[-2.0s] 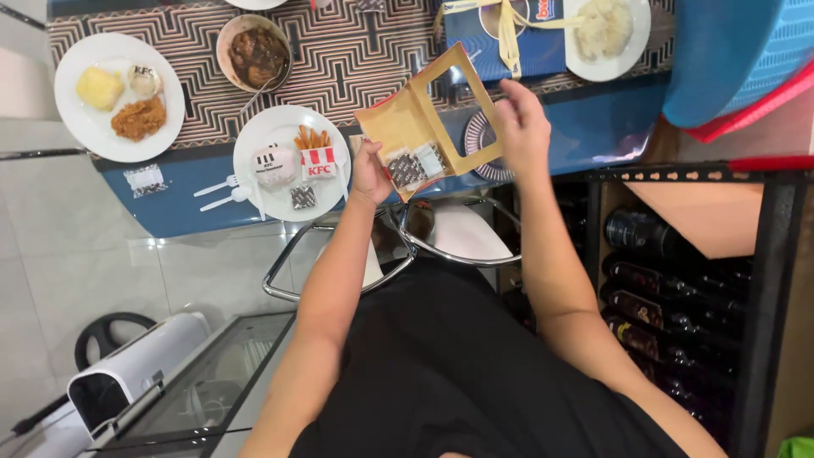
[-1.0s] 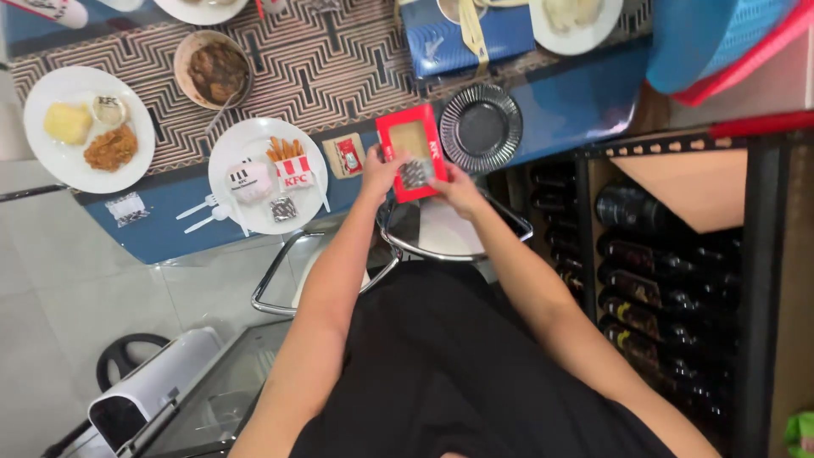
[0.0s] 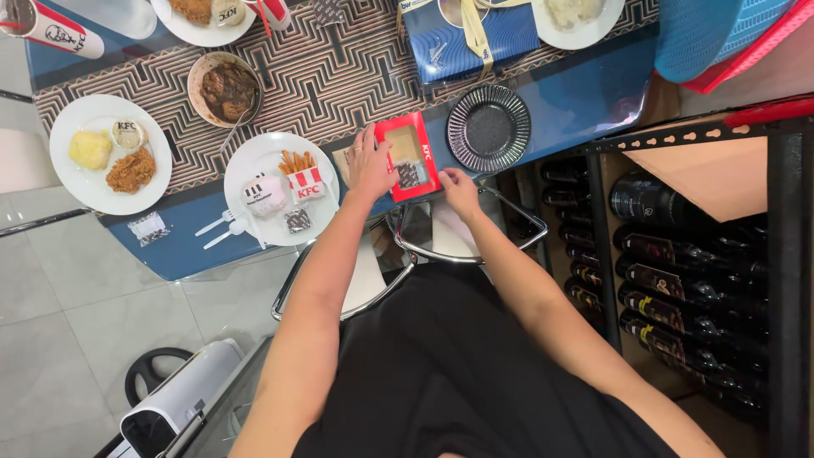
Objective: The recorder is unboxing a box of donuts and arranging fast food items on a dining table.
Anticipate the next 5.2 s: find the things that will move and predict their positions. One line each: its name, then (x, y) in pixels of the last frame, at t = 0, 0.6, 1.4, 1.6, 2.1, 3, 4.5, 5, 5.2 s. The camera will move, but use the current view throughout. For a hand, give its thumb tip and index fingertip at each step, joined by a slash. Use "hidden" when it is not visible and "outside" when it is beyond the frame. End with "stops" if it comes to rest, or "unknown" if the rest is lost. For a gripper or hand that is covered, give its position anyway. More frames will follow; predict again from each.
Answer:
red KFC window box: (407, 156) (426, 146) stops
black ribbed paper plate: (488, 129) (493, 127) (504, 116) stops
blue donut box: (468, 23) (468, 23) outside outside outside outside (435, 116) (416, 142) (404, 158)
cream ribbon: (472, 18) (472, 18) (472, 18) (472, 18) outside outside (432, 104) (405, 142) (394, 152)
left hand: (394, 174)/(390, 145) (437, 117)/(421, 96) (428, 40)/(390, 27) (448, 25)/(437, 2) outside outside (436, 105)/(434, 113) (403, 138)/(409, 138) (394, 147)/(400, 148)
right hand: (438, 175)/(442, 168) (523, 139)/(536, 123) (531, 32)/(550, 5) (496, 11)/outside outside (549, 66)/(547, 62) (493, 128)/(472, 142) (472, 132)/(455, 144) (487, 133)/(478, 135)

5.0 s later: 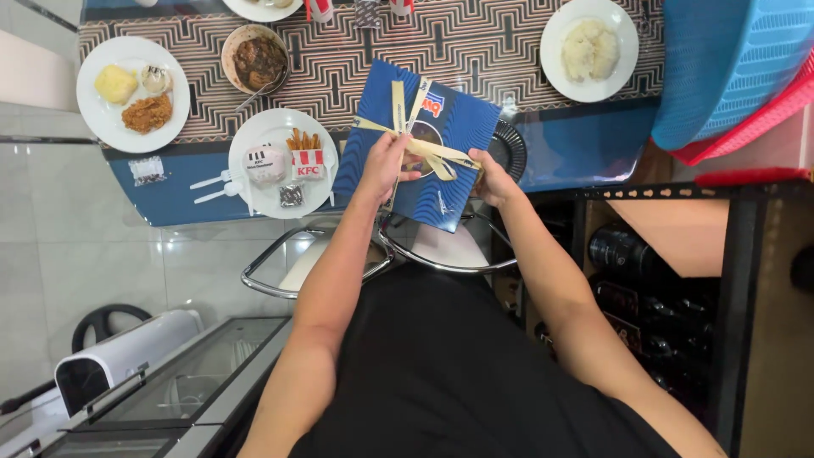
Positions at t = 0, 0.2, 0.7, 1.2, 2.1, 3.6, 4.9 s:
black ribbed paper plate: (507, 150) (503, 150) (514, 151) (575, 146) (583, 138) stops
blue donut box: (418, 145) (403, 154) (380, 167) (489, 138) (487, 137) stops
cream ribbon: (408, 142) (396, 149) (376, 160) (485, 133) (489, 133) (483, 128) (490, 139)
left hand: (406, 136)/(412, 139) (396, 142)/(402, 146) (374, 154)/(383, 156) (483, 127)/(487, 129) (487, 128)/(488, 126) (474, 137)/(469, 134) (476, 137)/(468, 135)
right hand: (472, 150)/(454, 159) (487, 156)/(479, 159) (524, 180)/(527, 175) (561, 172)/(561, 168) (549, 148)/(531, 149) (509, 150)/(516, 139) (572, 142)/(567, 160)

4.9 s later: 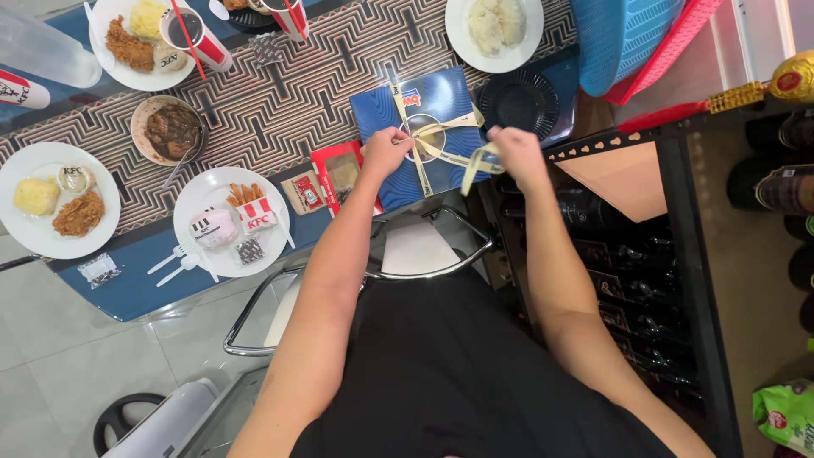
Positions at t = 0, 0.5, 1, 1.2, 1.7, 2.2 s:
right hand: (502, 123)/(503, 140) (417, 136)/(419, 134) (420, 128)/(424, 129) (413, 121)/(413, 119) (416, 138)/(415, 135) (418, 136)/(418, 131)

